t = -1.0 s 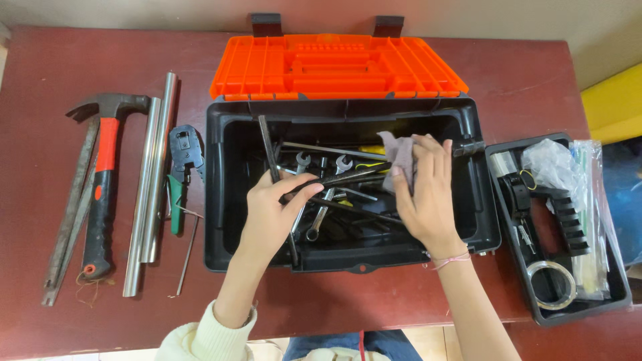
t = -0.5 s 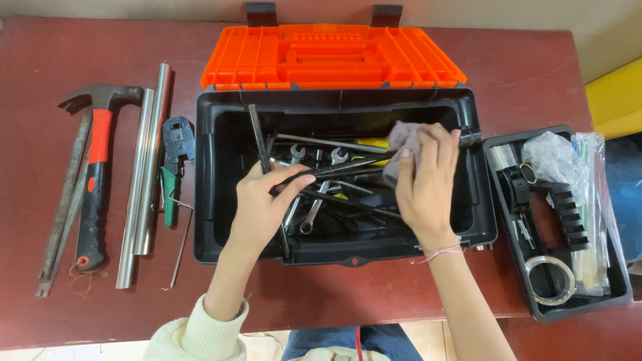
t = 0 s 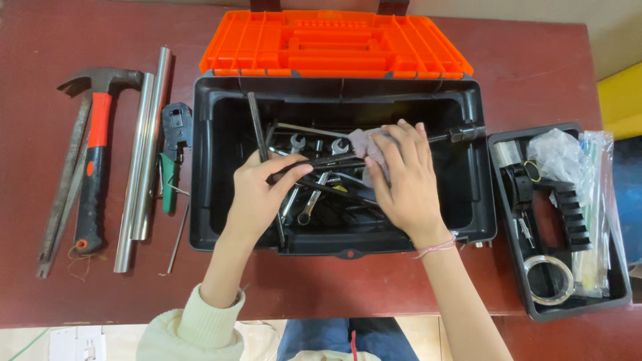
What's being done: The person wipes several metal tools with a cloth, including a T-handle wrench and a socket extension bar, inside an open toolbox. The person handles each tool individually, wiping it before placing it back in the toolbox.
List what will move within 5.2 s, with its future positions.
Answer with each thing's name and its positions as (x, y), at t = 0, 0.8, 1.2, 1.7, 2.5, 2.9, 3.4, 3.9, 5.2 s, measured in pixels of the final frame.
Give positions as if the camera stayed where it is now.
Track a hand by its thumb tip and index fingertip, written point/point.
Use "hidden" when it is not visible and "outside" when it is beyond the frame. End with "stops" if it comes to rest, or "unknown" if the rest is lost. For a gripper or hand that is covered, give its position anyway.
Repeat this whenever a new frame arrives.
black T-handle socket wrench: (359, 156) (360, 150) (354, 151) (349, 149) (348, 149) (349, 152) (351, 152) (354, 155) (363, 164)
gray-purple cloth: (369, 149) (391, 137) (360, 147) (382, 140) (349, 146) (354, 145) (380, 142) (387, 137) (334, 170)
left hand: (306, 171)/(301, 158) (303, 170)/(297, 157) (300, 169)/(296, 157) (298, 167)/(294, 156) (298, 170)/(293, 156) (298, 169)/(293, 156) (301, 169)/(296, 157) (302, 169)/(296, 156) (308, 193)/(300, 172)
right hand: (371, 162)/(375, 135) (394, 144)/(403, 123) (364, 162)/(364, 137) (380, 152)/(389, 127) (360, 180)/(349, 141) (358, 168)/(351, 140) (383, 165)/(373, 136) (387, 156)/(395, 129) (332, 158)/(343, 162)

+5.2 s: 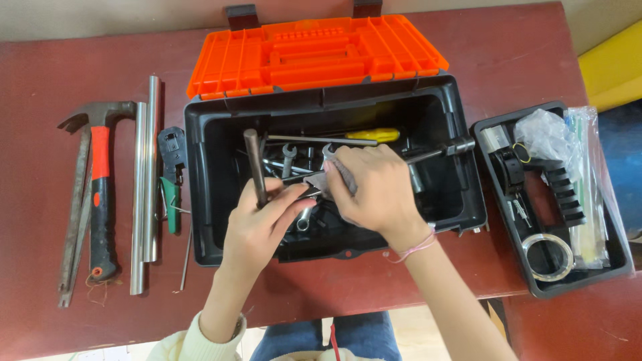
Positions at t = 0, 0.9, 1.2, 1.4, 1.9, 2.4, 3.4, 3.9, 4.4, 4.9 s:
black T-handle socket wrench: (357, 171) (360, 183) (346, 196) (328, 198) (334, 188) (335, 183) (316, 173) stops
gray-purple cloth: (331, 179) (293, 201) (334, 198) (365, 180) (388, 193) (385, 190) (365, 179) (290, 177) (143, 192) (147, 193)
shiny steel tube: (139, 198) (139, 198) (139, 198) (139, 198) (139, 198) (139, 198) (139, 198) (139, 198) (139, 198) (124, 206)
left hand: (308, 203)/(299, 184) (287, 221)/(285, 213) (287, 222)/(282, 210) (257, 222)/(254, 210) (274, 201)/(265, 185) (284, 187)/(269, 175) (202, 184)/(195, 167) (137, 248)/(133, 236) (125, 231)/(120, 214) (121, 230)/(101, 214)
right hand: (328, 168)/(339, 171) (289, 195)/(309, 204) (336, 185)/(356, 193) (365, 165)/(380, 170) (375, 160)/(384, 157) (372, 162)/(380, 163) (358, 160)/(367, 157) (276, 148)/(284, 144) (137, 191)/(140, 179) (148, 189)/(149, 177)

